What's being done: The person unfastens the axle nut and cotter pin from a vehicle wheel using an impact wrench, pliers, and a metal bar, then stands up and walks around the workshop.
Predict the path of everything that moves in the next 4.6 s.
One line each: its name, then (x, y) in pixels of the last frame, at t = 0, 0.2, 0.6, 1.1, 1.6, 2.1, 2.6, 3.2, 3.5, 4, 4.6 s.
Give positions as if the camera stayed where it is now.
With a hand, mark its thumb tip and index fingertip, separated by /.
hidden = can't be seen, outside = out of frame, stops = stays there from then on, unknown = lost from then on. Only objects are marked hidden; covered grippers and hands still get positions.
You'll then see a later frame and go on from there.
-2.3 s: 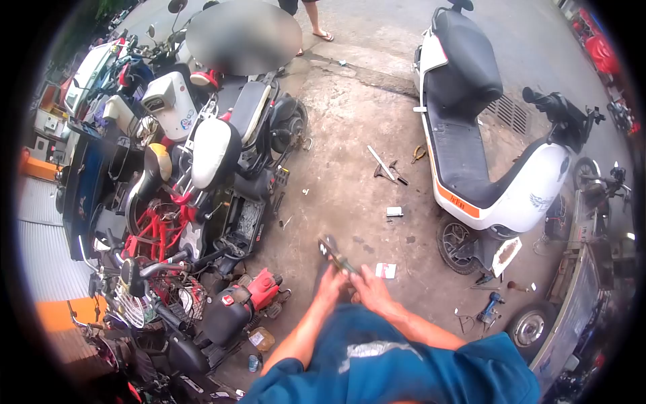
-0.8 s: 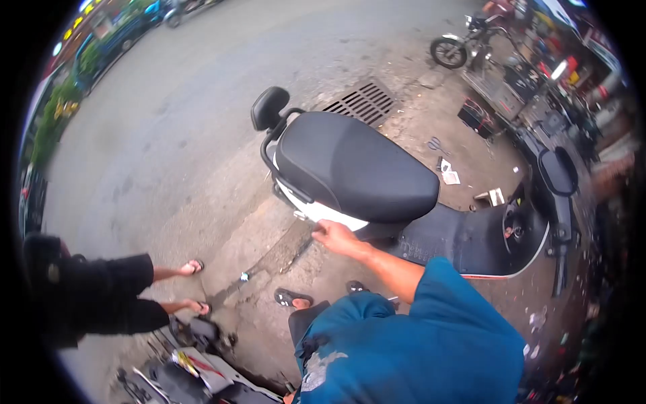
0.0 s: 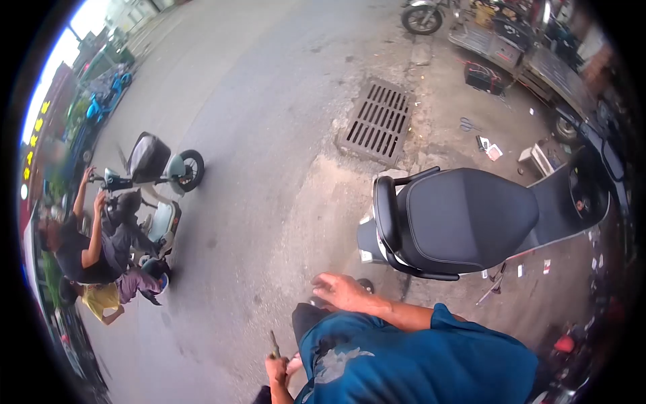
pliers with yellow-green handles: (275, 349) (242, 328) (214, 196) (229, 156) (273, 40) (296, 22) outside outside outside outside outside
left hand: (286, 360)/(280, 359) (247, 336)/(245, 335) (209, 208)/(211, 203) (225, 159)/(222, 162) (269, 43)/(268, 44) (293, 24)/(292, 24) outside outside outside outside outside
right hand: (318, 291)/(320, 282) (298, 244)/(303, 240) (306, 195)/(313, 198) (314, 58)/(319, 61) (331, 97)/(331, 104) (361, 20)/(364, 24) (361, 17)/(360, 20) outside outside outside outside

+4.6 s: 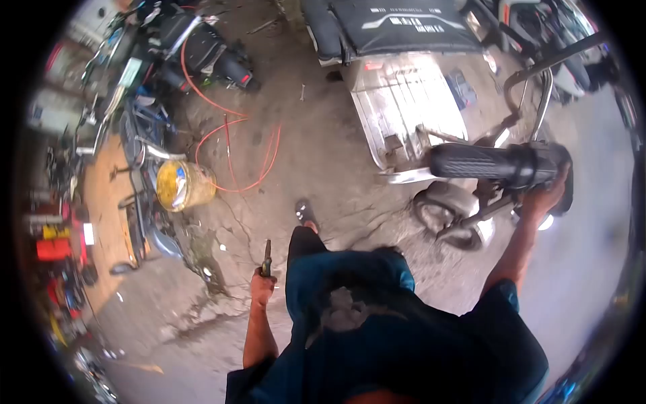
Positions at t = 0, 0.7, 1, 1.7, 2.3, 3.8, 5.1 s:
pliers with yellow-green handles: (266, 263) (235, 185) (240, 150) (242, 155) (240, 150) (242, 160) (234, 171)
left hand: (271, 278)/(265, 270) (228, 202)/(227, 193) (232, 166)/(233, 155) (234, 171)/(235, 161) (234, 166)/(235, 154) (233, 177)/(234, 169) (227, 189)/(226, 183)
right hand: (553, 165)/(561, 154) (551, 178)/(552, 171) (547, 181)/(556, 176) (555, 179)/(546, 169) stops

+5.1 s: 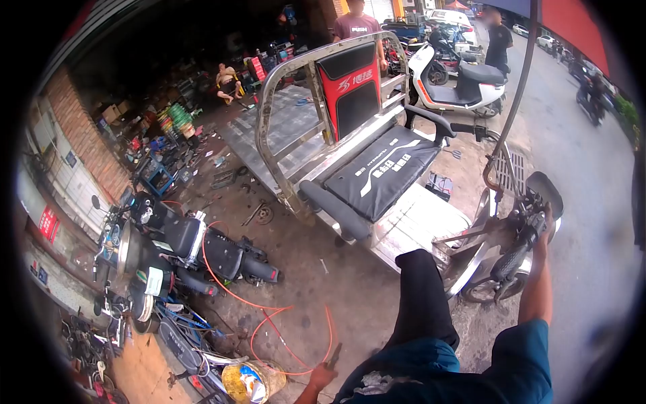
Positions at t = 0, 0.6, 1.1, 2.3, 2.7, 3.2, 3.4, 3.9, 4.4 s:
pliers with yellow-green handles: (334, 358) (333, 368) (395, 369) (574, 289) (582, 266) (577, 278) (573, 262) (559, 222) (550, 198)
left hand: (337, 373)/(330, 369) (334, 383)/(328, 375) (397, 384)/(387, 377) (574, 294)/(570, 290) (584, 272)/(579, 270) (581, 281)/(575, 284) (574, 267)/(568, 271) (566, 222)/(559, 226) (558, 198)/(553, 203)
right hand: (547, 207)/(538, 210) (546, 206)/(538, 201) (547, 222)/(541, 214) (570, 372)/(568, 374) (596, 320)/(595, 323) (622, 233)/(620, 235) (605, 221)/(603, 222) (589, 214)/(589, 215) (549, 145)/(549, 148)

